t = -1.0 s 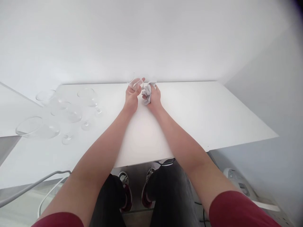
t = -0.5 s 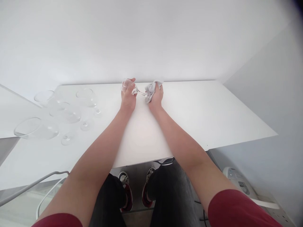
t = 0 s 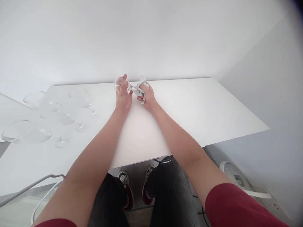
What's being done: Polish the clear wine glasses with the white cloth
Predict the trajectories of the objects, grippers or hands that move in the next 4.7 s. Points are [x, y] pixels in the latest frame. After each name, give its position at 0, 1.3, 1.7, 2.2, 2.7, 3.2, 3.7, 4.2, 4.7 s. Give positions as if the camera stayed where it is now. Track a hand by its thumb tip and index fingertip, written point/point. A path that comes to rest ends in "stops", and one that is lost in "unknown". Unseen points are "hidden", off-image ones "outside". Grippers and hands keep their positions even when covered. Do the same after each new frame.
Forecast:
white cloth: [141, 90] [144, 88] [143, 83] [141, 86] [140, 87] [141, 88] [142, 88] stops
left hand: [125, 79]/[126, 79] [130, 80]/[129, 76] [123, 78]/[127, 77] [119, 79]/[126, 79] stops
right hand: [137, 84]/[142, 87] [144, 79]/[146, 85] [140, 79]/[143, 83] [142, 76]/[141, 83] [139, 81]/[139, 83] [138, 82]/[140, 81] [138, 82]/[140, 81] [143, 80]/[142, 80] [141, 81]/[142, 80]

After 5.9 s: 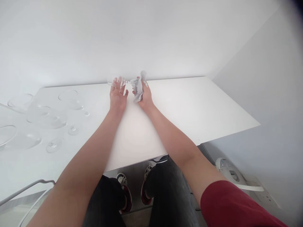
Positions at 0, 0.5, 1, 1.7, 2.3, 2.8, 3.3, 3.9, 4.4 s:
white cloth: [139, 87] [132, 91] [127, 93] [130, 94] [136, 90] [140, 88] [143, 85] [142, 86] [141, 87]
left hand: [116, 79]/[118, 78] [111, 78]/[115, 75] [110, 78]/[121, 78] [110, 79]/[120, 77] [116, 79]/[122, 76] [110, 79]/[115, 75] [115, 77]/[123, 77] stops
right hand: [141, 78]/[138, 79] [130, 82]/[130, 87] [124, 93]/[125, 93] [128, 88]/[129, 92] unknown

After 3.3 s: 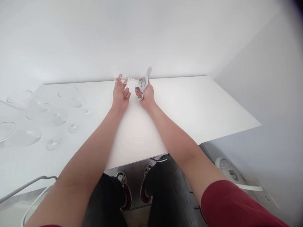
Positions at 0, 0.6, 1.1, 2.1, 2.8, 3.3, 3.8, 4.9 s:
small clear wine glass: [126, 79] [126, 78] [125, 78] [122, 77] [129, 81] [135, 84] [135, 83] [138, 75]
left hand: [116, 75]/[123, 75] [116, 76]/[124, 76] [114, 75]/[123, 75] [113, 76]/[119, 73] [129, 78]/[129, 80] [137, 82]/[134, 82] [124, 77]/[132, 86] [128, 78]/[131, 90]
right hand: [147, 73]/[141, 81] [144, 77]/[140, 76] [141, 78]/[140, 78] [139, 81]/[142, 77] [150, 80]/[146, 75] [149, 80]/[152, 80] [140, 77]/[140, 77] unknown

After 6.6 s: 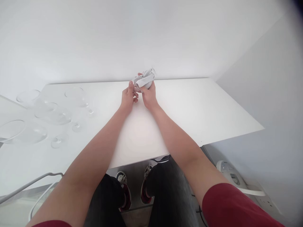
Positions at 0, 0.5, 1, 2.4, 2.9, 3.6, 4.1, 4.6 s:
white cloth: [145, 79] [137, 86] [139, 86] [135, 93] [142, 92] [144, 96] [93, 107] [129, 91]
small clear wine glass: [138, 83] [130, 85] [121, 84] [128, 83] [141, 84] [142, 87] [140, 82] [140, 82]
clear wine glass: [79, 99] [79, 99] [79, 99] [79, 99] [79, 99] [79, 99] [79, 99] [125, 78]
left hand: [131, 79]/[138, 88] [116, 79]/[124, 77] [108, 79]/[113, 75] [124, 78]/[122, 74] [112, 80]/[120, 89] [118, 82]/[119, 95] [118, 84]/[119, 95] [112, 84]/[123, 83]
right hand: [138, 82]/[141, 74] [135, 87]/[134, 79] [139, 80]/[136, 81] [130, 94]/[130, 94] [139, 93]/[141, 97] [141, 99]/[147, 94] [91, 109]/[76, 87] [126, 88]/[122, 84]

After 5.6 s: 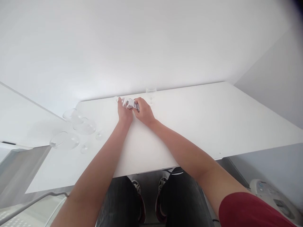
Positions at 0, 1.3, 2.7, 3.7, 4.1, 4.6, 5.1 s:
white cloth: [132, 104] [132, 102] [135, 101] [138, 100] [141, 102] [144, 104] [145, 96]
clear wine glass: [125, 102] [128, 99] [130, 97] [131, 97] [132, 98] [136, 104] [138, 106]
left hand: [119, 97]/[125, 101] [127, 97]/[132, 96] [128, 96]/[131, 91] [130, 97]/[132, 92] [134, 99]/[133, 90] [126, 96]/[139, 97] [140, 111]/[147, 101]
right hand: [136, 107]/[133, 104] [133, 104]/[131, 102] [137, 100]/[137, 104] [137, 100]/[137, 101] unknown

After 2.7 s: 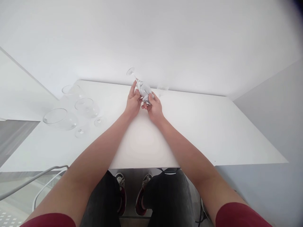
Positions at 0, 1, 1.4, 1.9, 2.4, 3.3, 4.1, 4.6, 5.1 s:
white cloth: [145, 93] [150, 92] [153, 95] [157, 98] [160, 90] [146, 97] [160, 92] stops
clear wine glass: [141, 87] [144, 87] [146, 88] [149, 95] [151, 99] [146, 90] [148, 97] stops
left hand: [140, 85]/[142, 81] [142, 87]/[144, 82] [147, 90]/[146, 80] [138, 84]/[150, 90] [151, 104]/[158, 95] [145, 91]/[147, 92] [145, 86]/[153, 93] [147, 88]/[152, 94] [144, 86]/[153, 95]

